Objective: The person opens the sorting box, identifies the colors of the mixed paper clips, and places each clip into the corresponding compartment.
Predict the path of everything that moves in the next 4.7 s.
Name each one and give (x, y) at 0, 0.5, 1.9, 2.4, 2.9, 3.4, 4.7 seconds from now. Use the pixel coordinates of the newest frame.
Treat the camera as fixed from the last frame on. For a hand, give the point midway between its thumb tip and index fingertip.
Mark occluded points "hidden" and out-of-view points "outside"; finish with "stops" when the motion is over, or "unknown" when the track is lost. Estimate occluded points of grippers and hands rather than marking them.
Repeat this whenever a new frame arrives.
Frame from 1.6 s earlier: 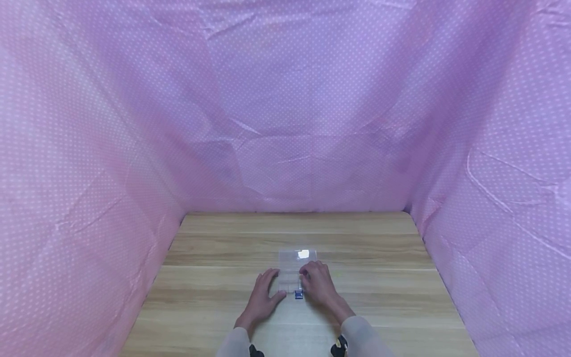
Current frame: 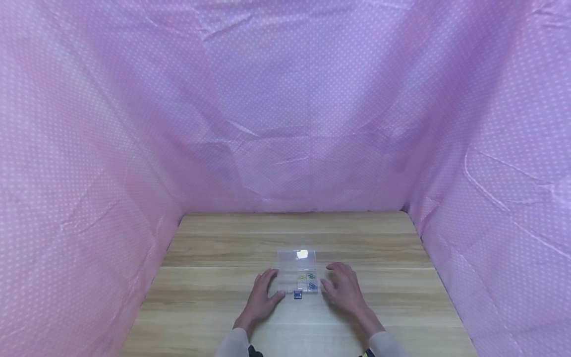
yellow paper clip: (342, 273) (342, 273) (342, 273) (340, 274) (340, 275) (340, 273) (330, 268)
right hand: (323, 278) (335, 277) (337, 278) (338, 278) (339, 277) (338, 276) (329, 269)

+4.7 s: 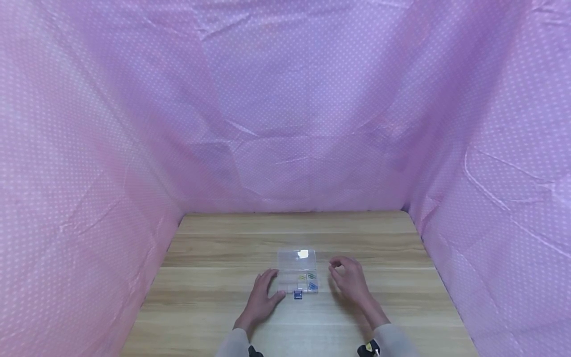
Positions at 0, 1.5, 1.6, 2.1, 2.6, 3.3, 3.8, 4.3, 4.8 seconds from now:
yellow paper clip: (330, 268) (304, 268) (303, 268) (302, 272) (302, 274) (302, 275) (302, 277) hidden hidden
right hand: (329, 269) (301, 270) (301, 270) (300, 274) (299, 276) (299, 278) (299, 278) (298, 275) (299, 273)

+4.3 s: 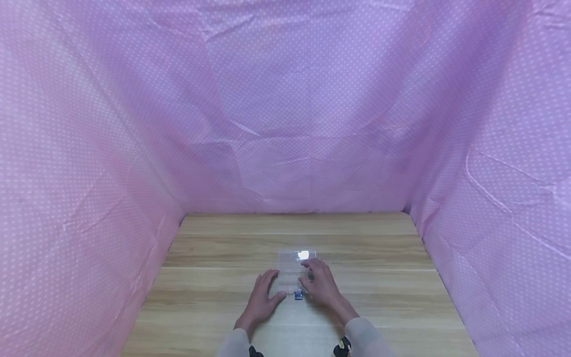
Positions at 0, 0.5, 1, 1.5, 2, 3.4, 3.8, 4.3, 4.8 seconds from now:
right hand: (298, 275) (299, 273) (306, 271) (313, 271) (324, 270) (331, 276) stops

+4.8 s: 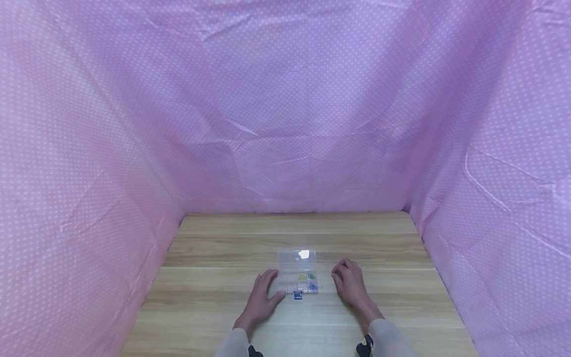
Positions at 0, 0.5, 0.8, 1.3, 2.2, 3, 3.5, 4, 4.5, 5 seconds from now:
yellow paper clip: (333, 274) (334, 274) (333, 274) (333, 274) (333, 272) (332, 269) (325, 268) (319, 267) (313, 268) (305, 269)
right hand: (331, 278) (333, 279) (333, 279) (332, 278) (332, 275) (331, 269) (323, 269) (317, 269) (310, 269) (303, 270)

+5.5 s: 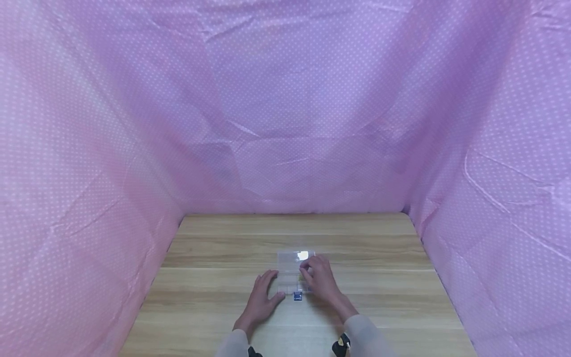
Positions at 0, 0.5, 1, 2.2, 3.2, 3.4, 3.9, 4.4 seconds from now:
right hand: (298, 272) (297, 276) (296, 277) (296, 275) (314, 265) stops

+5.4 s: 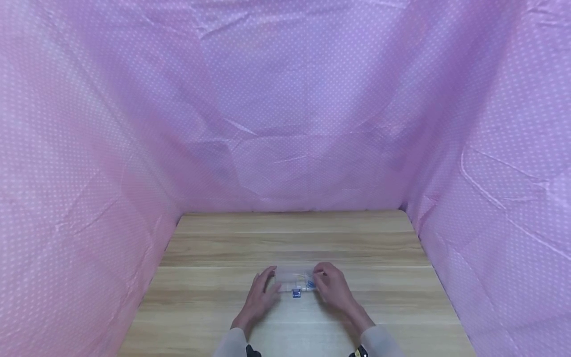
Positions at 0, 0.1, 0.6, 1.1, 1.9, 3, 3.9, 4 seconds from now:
right hand: (312, 277) (312, 281) (311, 289) (307, 290) (297, 286) stops

